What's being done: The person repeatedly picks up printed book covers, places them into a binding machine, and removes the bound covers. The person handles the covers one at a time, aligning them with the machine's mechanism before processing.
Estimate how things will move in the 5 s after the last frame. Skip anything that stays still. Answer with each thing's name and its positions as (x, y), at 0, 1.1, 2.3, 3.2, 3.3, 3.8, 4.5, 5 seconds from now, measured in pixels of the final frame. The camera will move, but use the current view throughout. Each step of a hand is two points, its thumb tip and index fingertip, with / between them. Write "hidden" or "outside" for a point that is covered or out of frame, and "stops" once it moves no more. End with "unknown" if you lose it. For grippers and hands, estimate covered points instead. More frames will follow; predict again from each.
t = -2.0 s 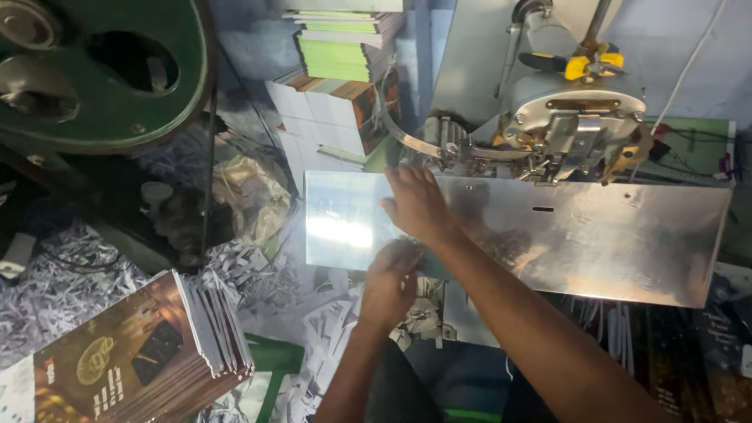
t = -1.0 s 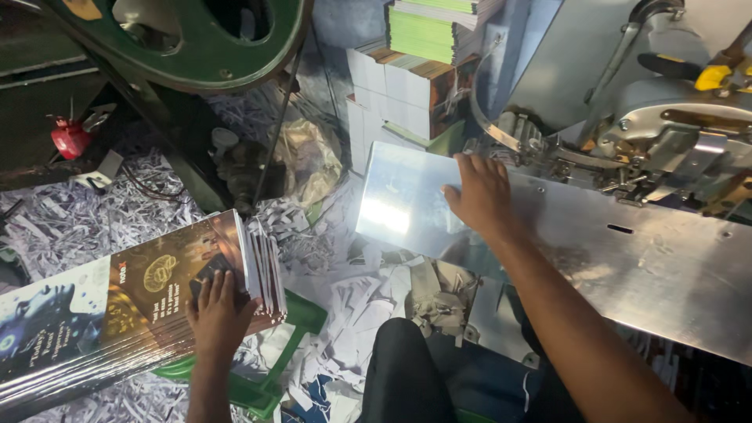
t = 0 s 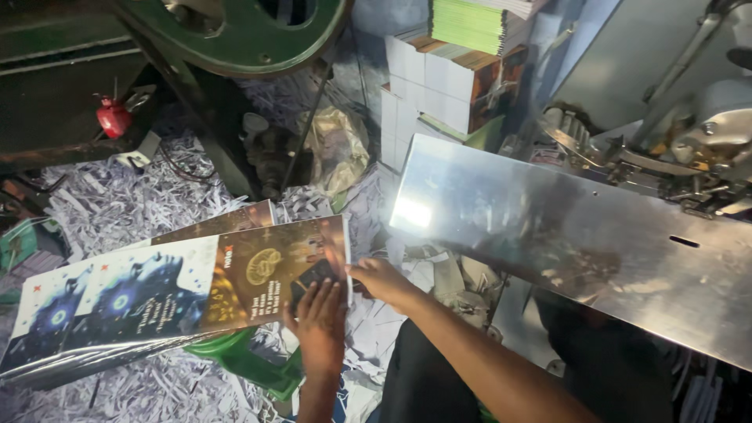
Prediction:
blue and brown printed book cover: (211, 286) (226, 286) (220, 286) (219, 287) (219, 287) (220, 287) (246, 282) (272, 268)
left hand: (344, 306)/(335, 284) (315, 231)/(307, 218) (303, 235)/(303, 221) (301, 238)/(302, 223) (302, 239)/(302, 222) (299, 234)/(299, 223) (287, 228)/(278, 230) (182, 235)/(180, 253)
right hand: (349, 269)/(355, 276) (374, 275)/(376, 251) (372, 278)/(374, 253) (373, 278)/(377, 254) (373, 279)/(378, 255) (372, 280)/(377, 258) (394, 283)/(390, 291) (433, 274)/(423, 285)

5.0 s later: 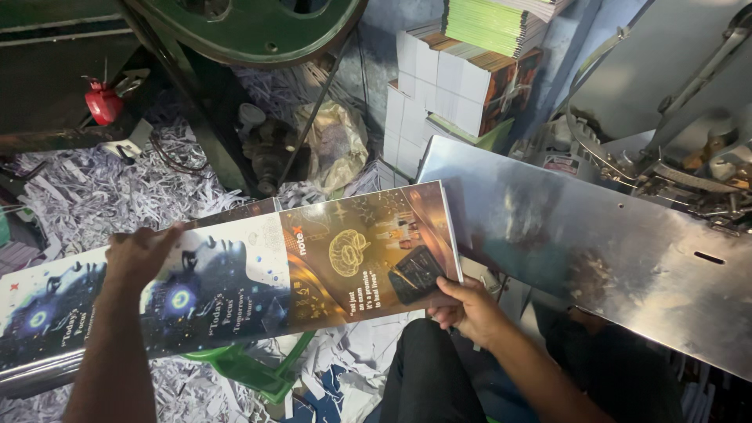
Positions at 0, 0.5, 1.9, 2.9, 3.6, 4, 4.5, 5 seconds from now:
blue and brown printed book cover: (286, 273) (301, 252) (272, 209) (377, 169) (444, 200) (479, 209) (506, 223) (517, 227)
left hand: (178, 231)/(173, 249) (134, 297)/(133, 282) (42, 141)/(35, 131) (243, 75)/(250, 62) (325, 116)/(328, 100) (355, 121)/(358, 105) (377, 128)/(382, 115) (383, 132)/(390, 118)
right hand: (445, 280)/(434, 290) (454, 270)/(446, 279) (488, 236)/(477, 227) (543, 191)/(543, 201) (636, 217)/(634, 233) (676, 233)/(676, 253) (719, 253)/(743, 253) (731, 267)/(745, 232)

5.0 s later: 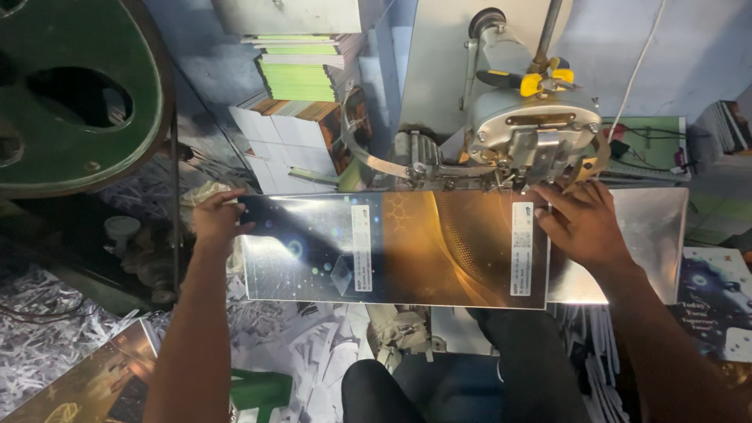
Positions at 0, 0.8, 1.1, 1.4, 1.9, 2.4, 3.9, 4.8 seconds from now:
blue and brown printed book cover: (385, 249) (419, 247) (436, 247) (447, 248) (479, 249) (494, 247) (626, 259) (691, 249)
left hand: (242, 208)/(243, 193) (268, 203)/(270, 188) (275, 201)/(283, 189) (280, 203)/(288, 190) (308, 204)/(316, 189) (326, 204)/(329, 188) (418, 232)/(429, 207) (463, 223)/(475, 202)
right hand: (539, 218)/(537, 186) (573, 216)/(574, 185) (593, 216)/(592, 184) (602, 218)/(601, 186) (636, 213)/(637, 187) (649, 207)/(657, 185) (544, 216)/(548, 187) (533, 216)/(535, 185)

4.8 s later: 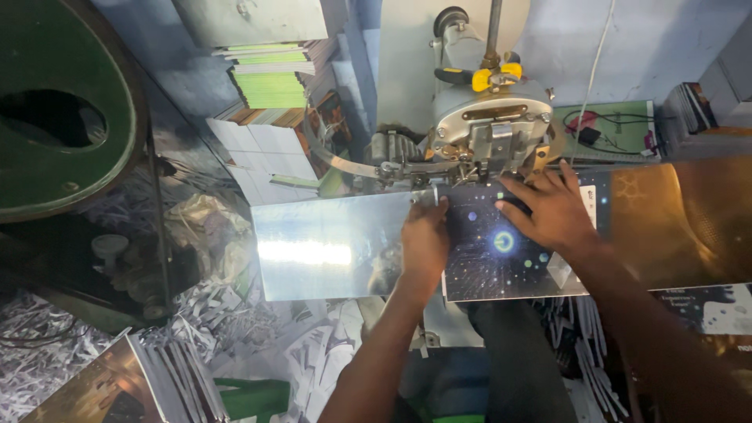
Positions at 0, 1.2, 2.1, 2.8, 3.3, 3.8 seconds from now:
blue and brown printed book cover: (613, 231) (659, 232) outside outside stops
left hand: (436, 219)/(446, 198) (464, 243)/(466, 213) (472, 248)/(472, 216) (476, 247)/(474, 215) (456, 245)/(459, 218) (378, 247)/(364, 223)
right hand: (503, 208)/(504, 178) (644, 212)/(638, 163) outside (646, 334)/(648, 312) (645, 274)/(638, 258) (471, 254)/(461, 231)

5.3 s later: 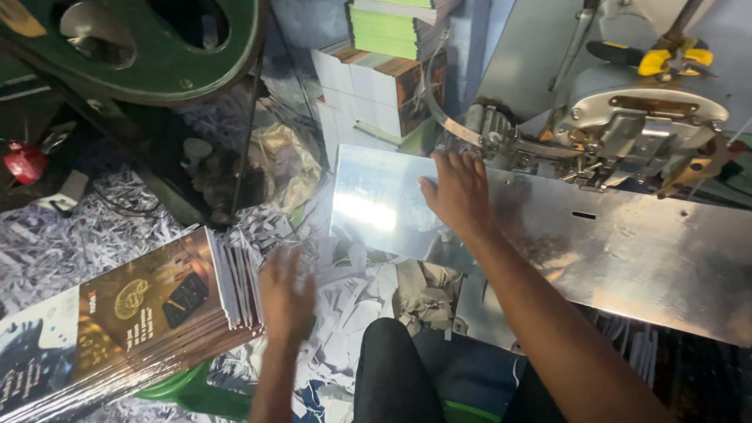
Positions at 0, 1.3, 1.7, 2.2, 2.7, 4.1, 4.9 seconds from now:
blue and brown printed book cover: (80, 329) (90, 331) (111, 341) (143, 336) (169, 330) (208, 324) (235, 312)
left hand: (309, 276)/(297, 248) (242, 316)/(226, 297) (271, 333)/(258, 313) (307, 336)/(296, 312) (265, 259)/(247, 240) (217, 262)/(213, 258) (91, 337)/(90, 356)
right hand: (422, 181)/(435, 156) (424, 183)/(438, 155) (351, 243)/(361, 208) (298, 305)/(301, 297) (318, 292)/(313, 282) (361, 317)/(361, 328) (385, 307)/(381, 311)

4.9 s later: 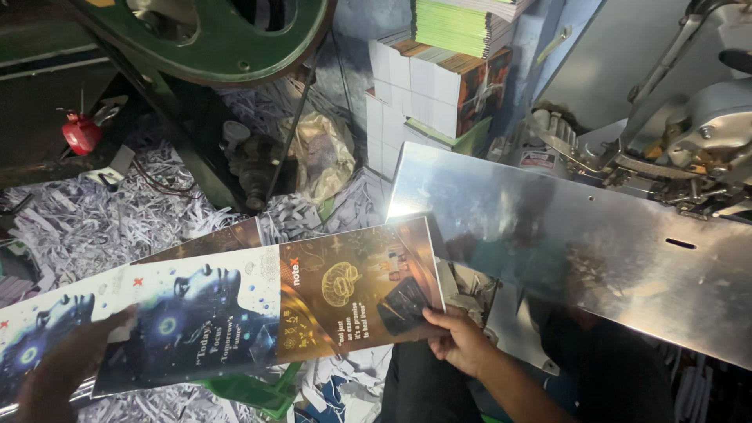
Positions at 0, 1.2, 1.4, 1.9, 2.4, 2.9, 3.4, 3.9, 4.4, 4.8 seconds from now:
blue and brown printed book cover: (278, 303) (253, 264) (252, 230) (318, 142) (391, 192) (445, 212) (479, 216) (487, 222) (510, 229) (538, 237)
left hand: (130, 314)/(127, 332) (46, 231)/(33, 214) (41, 177)/(31, 160) (137, 38)/(137, 23) (280, 116)/(282, 95) (327, 143)/(331, 124) (356, 148)/(360, 128) (362, 150)/(366, 130) (377, 156)/(380, 137) (405, 158)/(409, 133)
right hand: (430, 312)/(424, 316) (468, 260)/(463, 271) (471, 252)/(470, 264) (514, 181)/(490, 177) (556, 202)/(564, 218) (630, 215)/(630, 244) (674, 225)/(727, 221) (691, 242)/(711, 211) (714, 253)/(731, 222) outside

